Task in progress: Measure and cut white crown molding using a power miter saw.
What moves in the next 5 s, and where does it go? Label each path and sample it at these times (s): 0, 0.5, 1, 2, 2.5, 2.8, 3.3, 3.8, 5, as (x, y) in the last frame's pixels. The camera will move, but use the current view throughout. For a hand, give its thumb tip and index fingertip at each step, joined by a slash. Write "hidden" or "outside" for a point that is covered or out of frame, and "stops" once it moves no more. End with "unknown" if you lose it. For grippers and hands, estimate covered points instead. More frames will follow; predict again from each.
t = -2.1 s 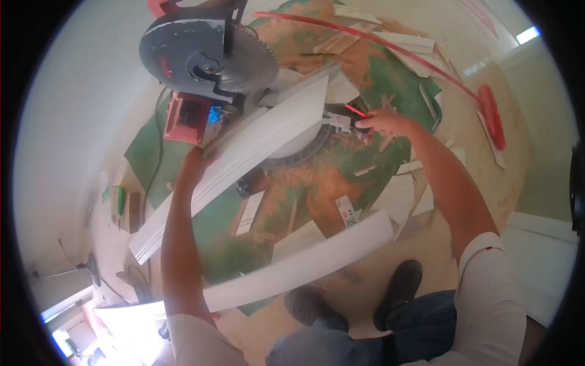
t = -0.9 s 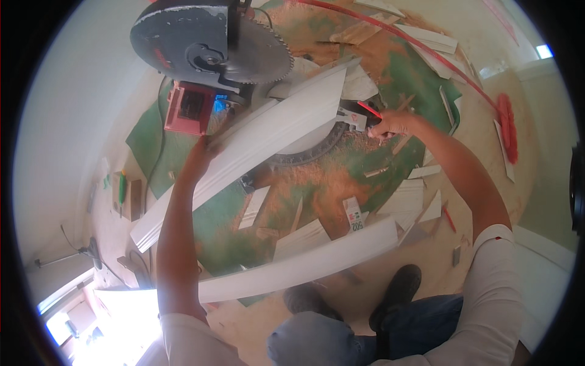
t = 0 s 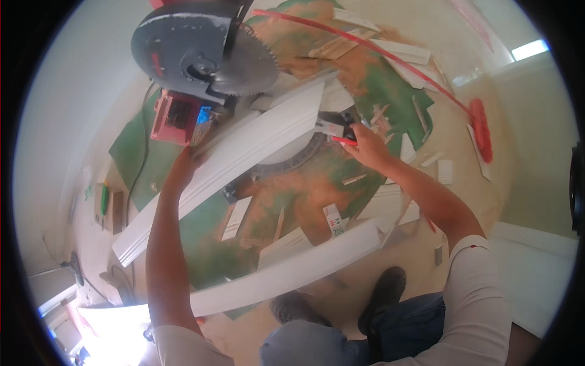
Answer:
long white crown molding board: (229, 160) (225, 160) (224, 161) (216, 172) (224, 179) stops
red and black miter saw: (212, 78) (206, 83) (203, 83) (287, 55) (288, 52) (287, 56) (286, 56) (286, 56) (283, 52)
red pencil: (345, 141) (346, 130) (335, 125) (257, 184) (276, 179) (283, 190) (281, 197) (286, 210) (322, 181)
left hand: (203, 159)/(195, 147) (205, 159)/(195, 151) (203, 161)/(195, 154) (209, 154)/(198, 146) (224, 159)/(211, 155) stops
right hand: (346, 140)/(354, 126) (347, 146)/(350, 130) (330, 137)/(336, 150) (246, 184)/(243, 193) (266, 187)/(264, 198) (274, 196)/(271, 206) (268, 202)/(267, 207) (274, 203)/(265, 207) (307, 181)/(306, 188)

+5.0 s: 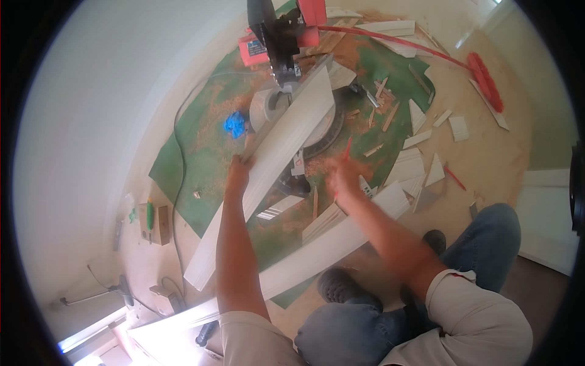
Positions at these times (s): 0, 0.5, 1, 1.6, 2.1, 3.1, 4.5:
red and black miter saw: (283, 53) (290, 48) (286, 53) (294, 88) (294, 101) (290, 104) (302, 109)
left hand: (254, 157)/(243, 158) (260, 151)/(250, 153) (253, 156)/(243, 159) (253, 153)/(244, 155) (251, 156)/(243, 157) (260, 158)/(246, 156) (267, 158)/(246, 151)
right hand: (332, 156)/(333, 163) outside outside (311, 50)/(332, 35) (310, 71)/(332, 57) (311, 78)/(333, 67) (310, 82)/(330, 62)

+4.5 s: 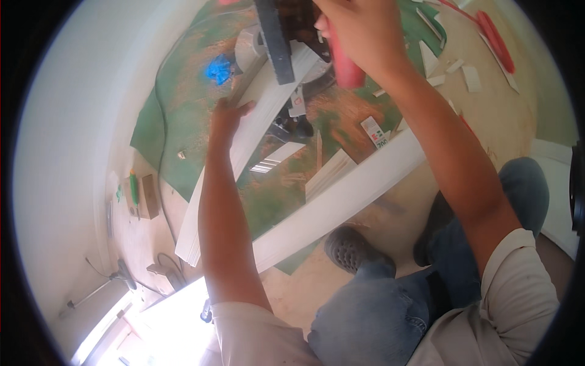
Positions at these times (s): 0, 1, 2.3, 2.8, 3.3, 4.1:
long white crown molding board: (249, 133) (247, 141) (250, 129) (242, 138) (237, 147) (255, 109)
red and black miter saw: (297, 41) (276, 25) outside outside outside outside
left hand: (257, 104)/(231, 100) (257, 103)/(236, 100) (252, 109)/(231, 104) (247, 117)/(226, 122) (216, 168)/(209, 181) (242, 108)/(229, 127)
right hand: outside (327, 47)/(345, 19) unknown

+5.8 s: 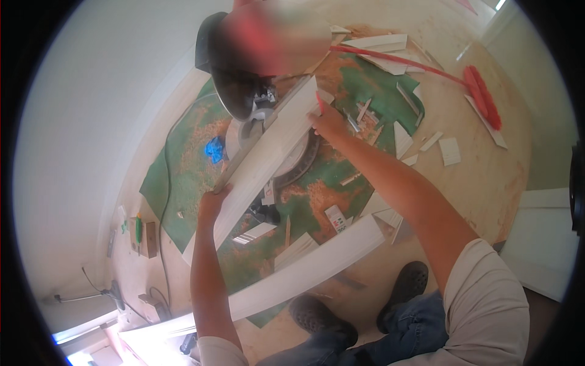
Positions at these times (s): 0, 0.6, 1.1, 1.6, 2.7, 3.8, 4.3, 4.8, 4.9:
long white crown molding board: (249, 174) (250, 173) (248, 178) (242, 182) (250, 181) (243, 194) (237, 199) (238, 204) (237, 204)
red and black miter saw: (249, 78) (249, 78) (249, 78) (249, 78) (263, 67) (240, 101) (242, 132) (248, 143) (246, 146)
red pencil: (320, 101) (319, 102) (320, 103) (308, 112) hidden (267, 28) (272, 85) (284, 103) (283, 111)
short angled white molding offcut: (298, 112) (298, 114) (296, 120) (285, 129) (383, 205) stops
left hand: (230, 186)/(221, 199) (232, 185)/(222, 197) (234, 188)/(226, 198) (232, 191)/(224, 199) (242, 183)/(229, 193) (240, 183)/(227, 193) stops
right hand: (310, 114)/(315, 103) (308, 117)/(315, 109) (308, 116)/(313, 108) (296, 128)/(301, 120) outside (234, 44)/(251, 34) (239, 101)/(270, 73) (255, 134)/(277, 109) (252, 139)/(278, 111)

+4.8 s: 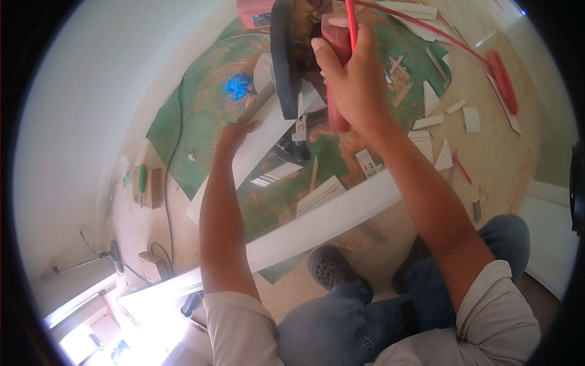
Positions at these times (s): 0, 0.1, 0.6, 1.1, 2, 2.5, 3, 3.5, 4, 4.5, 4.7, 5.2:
long white crown molding board: (258, 145) (257, 144) (257, 146) (258, 143) (249, 144) (245, 150) (253, 150) (286, 110) (290, 100) (291, 100) (286, 104) (284, 102)
red and black miter saw: (302, 59) (300, 61) (302, 67) (305, 59) (295, 5) stops
red pencil: (352, 23) (350, 30) (349, 66) (351, 83) (356, 55) (358, 47) (361, 46) (394, 46) (365, 46) (363, 44) (358, 44) (354, 48)
short angled white molding offcut: hidden hidden hidden hidden (321, 68) (321, 68) (336, 65) (366, 59) (340, 71) (334, 60) (331, 61) (328, 63)
left hand: (260, 124)/(247, 136) (260, 124)/(246, 136) (259, 124)/(246, 136) (263, 123)/(248, 134) (248, 139)/(234, 154) (222, 182)/(215, 178) (221, 183)/(213, 183) (248, 141)/(240, 142) (252, 129)/(237, 130) (251, 139)/(240, 147) (242, 139)/(236, 149) (248, 133)/(242, 135)
right hand: (316, 47)/(340, 29) (314, 50)/(341, 31) (317, 83)/(338, 61) (320, 96)/(340, 74) outside (348, 52)/(352, 61) (349, 52)/(349, 55) (384, 49)/(384, 53) (350, 54)/(356, 59) (347, 53)/(350, 61) (344, 54)/(347, 62) (340, 58)/(343, 63)

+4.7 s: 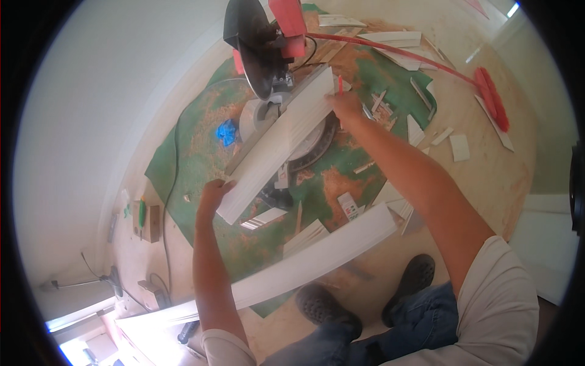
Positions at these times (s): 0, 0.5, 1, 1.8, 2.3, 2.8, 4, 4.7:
long white crown molding board: (273, 148) (271, 146) (268, 150) (274, 148) (269, 153) (263, 158) (259, 169) (256, 172)
red and black miter saw: (266, 57) (266, 57) (266, 57) (266, 57) (270, 61) (259, 76) (265, 113) (274, 119)
red pencil: (340, 84) (337, 89) (349, 67) (375, 22) hidden hidden (309, 63) (317, 101)
short angled white molding offcut: (312, 106) (310, 108) (326, 105) (374, 159) stops
left hand: (232, 183)/(227, 192) (237, 178)/(233, 178) (241, 175)/(233, 178) (246, 171)/(235, 175) (241, 175)/(234, 176) (237, 172)/(231, 175) (245, 173)/(236, 176) (244, 174)/(235, 177)
right hand: (326, 96)/(331, 103) (322, 101)/(327, 105) (342, 90)/(345, 100) (367, 35)/(370, 39) outside (263, 7)/outside (269, 93)/(292, 69) (283, 123)/(306, 99)

